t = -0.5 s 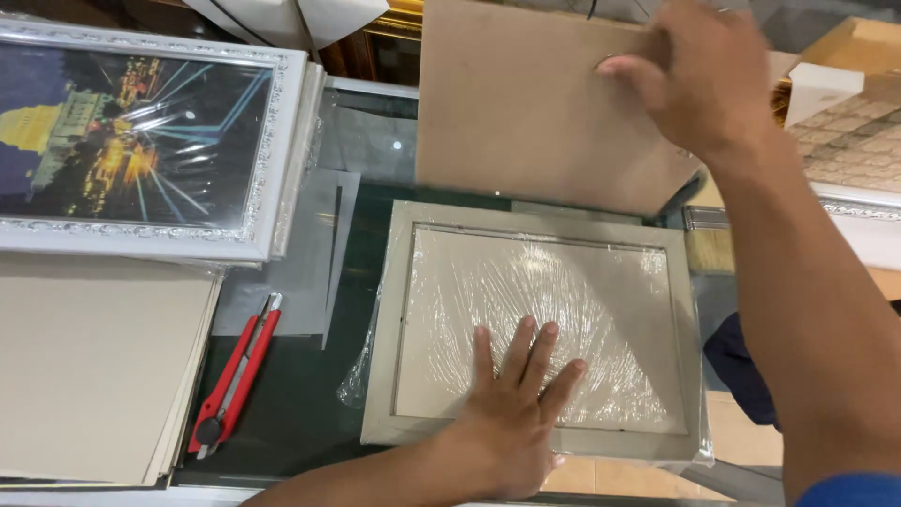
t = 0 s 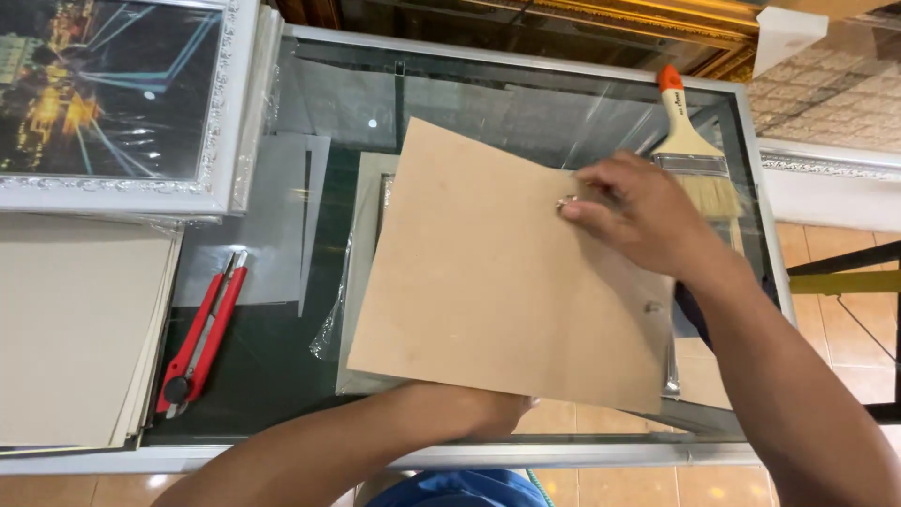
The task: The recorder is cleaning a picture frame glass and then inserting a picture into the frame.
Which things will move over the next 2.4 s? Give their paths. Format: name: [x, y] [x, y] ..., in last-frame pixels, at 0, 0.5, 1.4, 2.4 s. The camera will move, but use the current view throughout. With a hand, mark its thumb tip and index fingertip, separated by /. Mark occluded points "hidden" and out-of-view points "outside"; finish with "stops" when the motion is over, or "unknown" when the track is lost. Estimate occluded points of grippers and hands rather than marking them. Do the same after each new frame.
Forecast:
left hand: [532, 400]/[530, 387] [538, 403]/[529, 366] [540, 452]/[542, 389] [433, 252]/[423, 191]
right hand: [563, 216]/[578, 187] [606, 391]/[533, 310] [577, 375]/[543, 308] [577, 235]/[596, 192]

